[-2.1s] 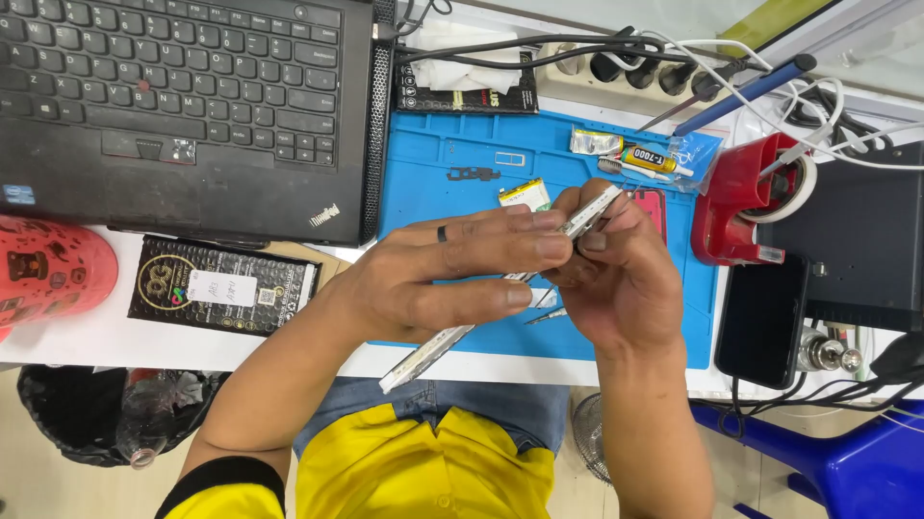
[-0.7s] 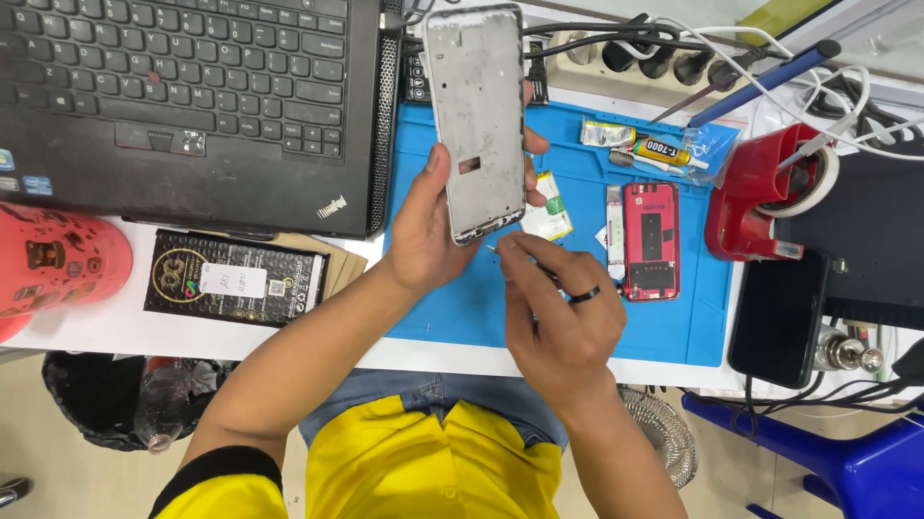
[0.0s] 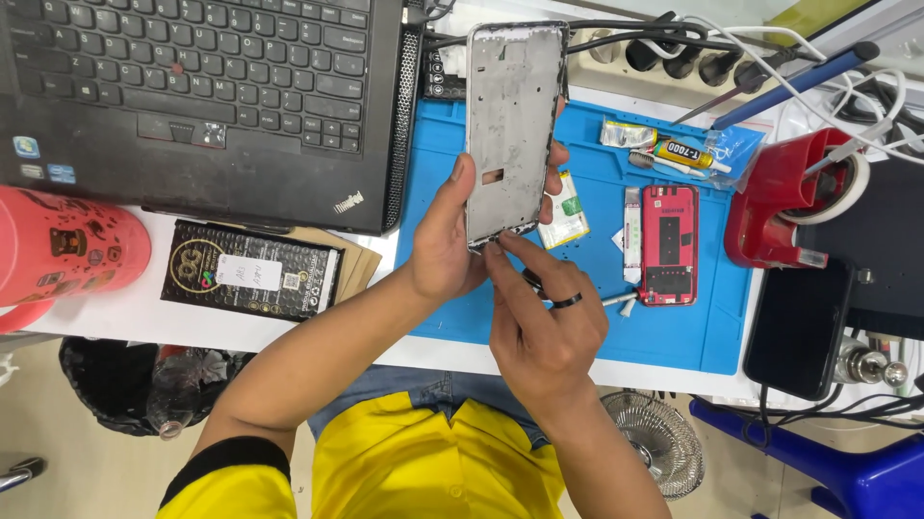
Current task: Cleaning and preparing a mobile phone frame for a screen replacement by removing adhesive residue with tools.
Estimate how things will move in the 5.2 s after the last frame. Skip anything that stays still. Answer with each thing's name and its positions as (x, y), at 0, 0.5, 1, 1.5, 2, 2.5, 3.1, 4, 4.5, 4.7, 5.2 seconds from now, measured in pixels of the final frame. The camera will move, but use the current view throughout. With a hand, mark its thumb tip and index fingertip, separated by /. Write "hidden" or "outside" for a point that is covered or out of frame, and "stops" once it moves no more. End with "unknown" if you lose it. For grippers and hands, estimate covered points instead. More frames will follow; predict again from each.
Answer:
silver phone frame: (511, 133) (511, 134) (505, 135) (526, 149) (541, 154) (536, 151) (537, 156) (520, 145) (505, 148) (509, 165) (503, 182)
thin metal scraping tool: (479, 254) (476, 252) (478, 249) (488, 275) (499, 258) (491, 259) (482, 260) hidden hidden hidden hidden
left hand: (465, 156)/(550, 113) (465, 159)/(547, 120) (460, 162)/(540, 112) (476, 169)/(566, 170) (490, 162)/(577, 171) (471, 164)/(571, 157) (463, 164)/(573, 162) (456, 159)/(560, 152) (463, 212)/(564, 127) (454, 222)/(574, 132) (437, 240)/(578, 147)
right hand: (520, 268)/(490, 252) (517, 270)/(485, 249) (514, 259)/(497, 244) (497, 259)/(486, 258) (523, 254)/(512, 251) (538, 275)/(565, 228) (515, 269)/(487, 259) (513, 266)/(495, 245) (602, 279)/(578, 257) (560, 290)/(564, 272) (559, 309)/(568, 299)

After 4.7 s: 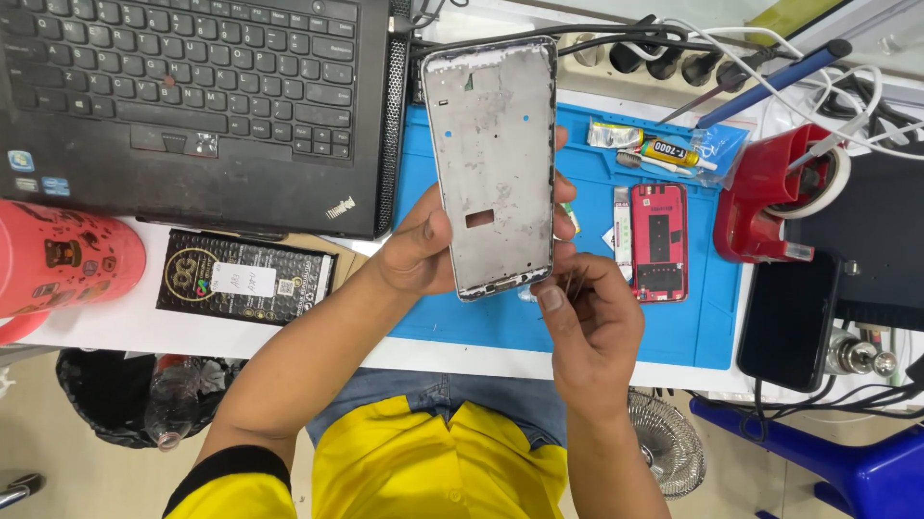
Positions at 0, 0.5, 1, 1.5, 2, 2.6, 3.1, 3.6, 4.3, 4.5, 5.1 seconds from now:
silver phone frame: (494, 167) (488, 183) (481, 195) (436, 253) (438, 261) (436, 259) (431, 262) (439, 354) (444, 393) (444, 358) (449, 356)
left hand: (440, 222)/(557, 134) (424, 240)/(561, 148) (422, 261)/(560, 155) (478, 268)/(440, 217) (477, 272)/(439, 231) (478, 272)/(438, 232) (478, 275)/(434, 236) (456, 390)/(443, 333) (431, 386)/(478, 354) (463, 369)/(474, 351) (446, 345)/(488, 338)
right hand: (550, 289)/(554, 272) (549, 307)/(557, 298) (557, 312)/(566, 297) (527, 259)/(520, 242) (517, 263)/(506, 254) (519, 263)/(501, 253) (520, 251)/(507, 241) (544, 332)/(535, 316) (540, 339)/(558, 323) (541, 311)/(546, 300) (548, 309)/(559, 294)

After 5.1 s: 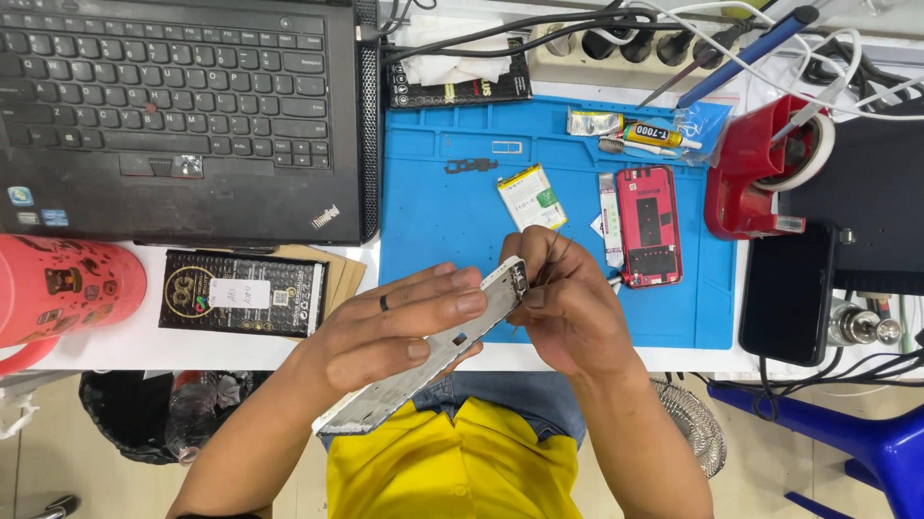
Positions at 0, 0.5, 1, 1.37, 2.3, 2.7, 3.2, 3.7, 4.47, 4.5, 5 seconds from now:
silver phone frame: (427, 353) (431, 359) (409, 332) (414, 360) (407, 370) (423, 388) (417, 386) (397, 376) (420, 391) (418, 390) (397, 386)
left hand: (426, 342)/(463, 333) (428, 346)/(469, 328) (452, 373)/(421, 322) (425, 380)/(412, 347) (463, 370)/(448, 362) (480, 370)/(455, 381) (422, 363)/(469, 339) (452, 385)/(424, 357) (471, 383)/(430, 374) (471, 385)/(428, 374) (464, 398)/(405, 379)
right hand: (529, 301)/(539, 285) (531, 303)/(537, 289) (536, 307)/(532, 292) (537, 327)/(542, 318) (533, 309)/(525, 296) (541, 289)/(537, 307) (554, 290)/(558, 305) (549, 302)/(544, 299) (526, 302)/(527, 307) (526, 304)/(528, 309) (578, 294)/(576, 310)

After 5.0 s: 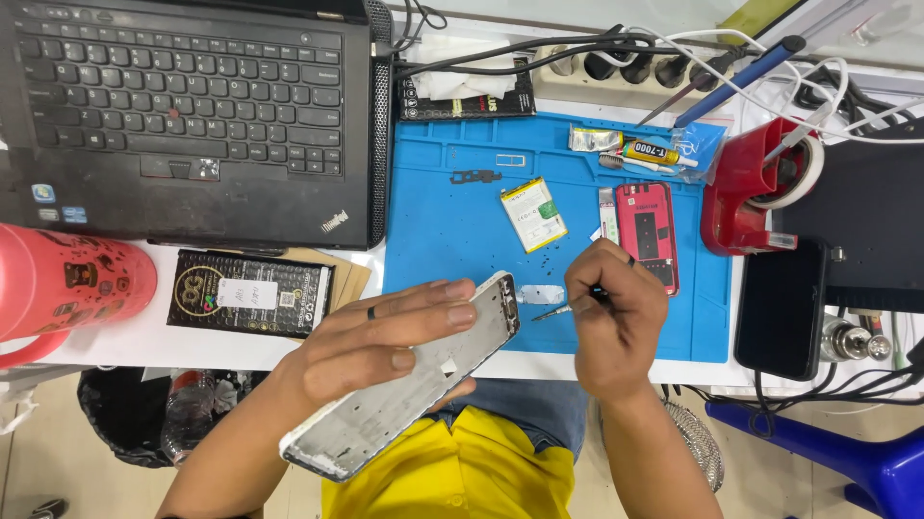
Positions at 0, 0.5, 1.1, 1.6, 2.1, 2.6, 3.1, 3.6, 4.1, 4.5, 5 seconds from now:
silver phone frame: (406, 379) (404, 381) (423, 395) (407, 374) (421, 290) (416, 293) (415, 293) (415, 294) (413, 295) (414, 294) (420, 291)
thin metal scraping tool: hidden hidden hidden hidden (485, 272) (475, 270) (468, 261) (466, 256) (469, 262) (466, 261) (479, 249)
left hand: (469, 394)/(414, 371) (456, 407)/(411, 354) (478, 393)/(427, 382) (451, 345)/(407, 305) (462, 306)/(422, 265) (459, 306)/(415, 267) (458, 306)/(414, 263) (457, 308)/(413, 264) (456, 307)/(412, 265) (457, 308)/(412, 264) (459, 307)/(418, 259)
right hand: (578, 298)/(576, 313) (532, 329)/(534, 330) (534, 320)/(533, 328) (548, 308)/(550, 298) (508, 290)/(495, 277) (496, 286)/(483, 273) (489, 280)/(476, 264) (486, 277)/(472, 259) (490, 278)/(475, 266) (487, 282)/(470, 262) (495, 266)/(483, 256)

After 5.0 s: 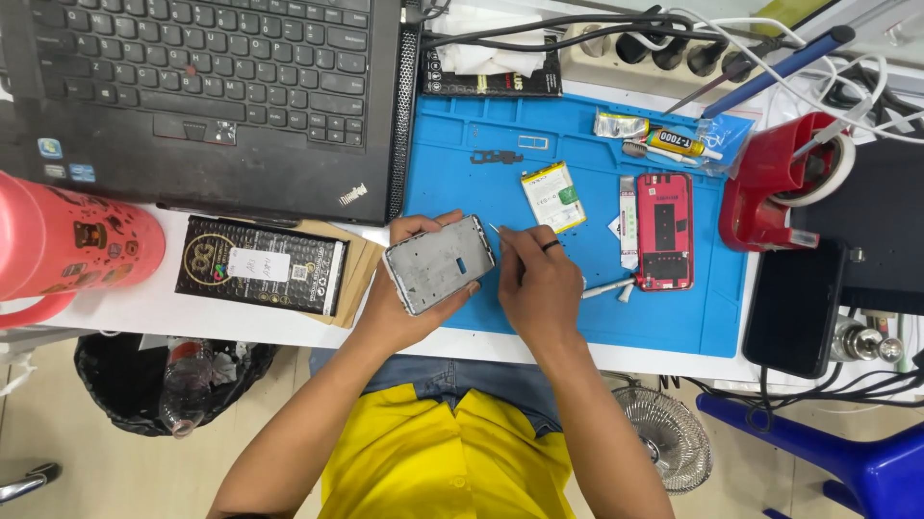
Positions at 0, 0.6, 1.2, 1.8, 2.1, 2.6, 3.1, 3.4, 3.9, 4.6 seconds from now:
thin metal scraping tool: (497, 228) (501, 232) (499, 218) (497, 230) (496, 223) (497, 228) (497, 227) (497, 228) (497, 229) (519, 223)
right hand: (512, 246)/(500, 235) (520, 252)/(507, 235) (518, 241)/(504, 223) (517, 253)/(503, 236) (516, 240)/(502, 226) (516, 245)/(502, 232) (518, 244)/(504, 232) (517, 245)/(503, 232) (517, 245)/(503, 232) (529, 232)/(518, 220)

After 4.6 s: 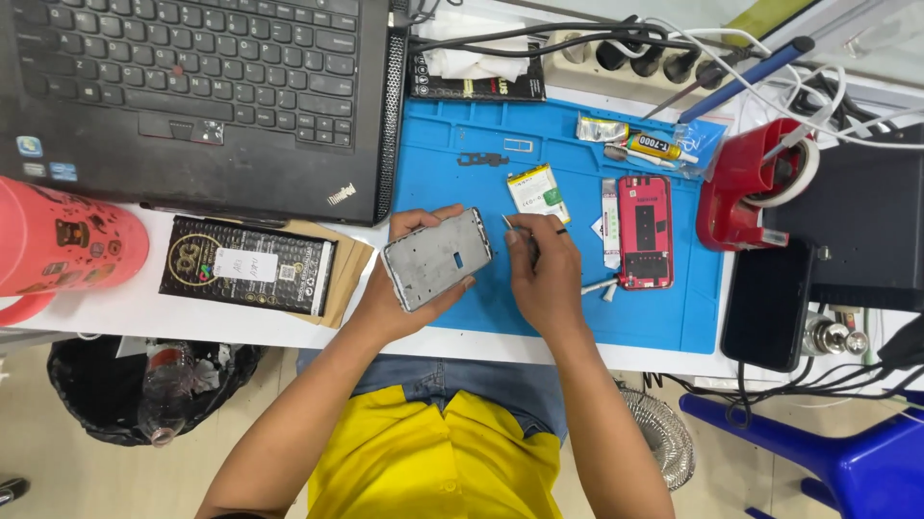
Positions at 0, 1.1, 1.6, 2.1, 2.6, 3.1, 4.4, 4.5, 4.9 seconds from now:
silver phone frame: (436, 258) (442, 321) (422, 335) (427, 333) (438, 279) (445, 279) (434, 310) (432, 319) (430, 330)
thin metal scraping tool: (508, 223) hidden hidden hidden (489, 254) (481, 247) hidden hidden hidden
left hand: (473, 277)/(440, 227) (481, 340)/(466, 297) (470, 353)/(456, 283) (475, 333)/(452, 267) (473, 301)/(447, 245) (477, 300)/(453, 242) (467, 355)/(432, 275) (462, 368)/(423, 282) (453, 382)/(426, 296)
right hand: (518, 232)/(507, 221) (538, 250)/(535, 260) (559, 261)/(552, 259) (562, 273)/(531, 229) (509, 272)/(496, 257) (502, 275)/(486, 252) (537, 283)/(520, 265) (538, 304)/(526, 281) (540, 318)/(535, 305)

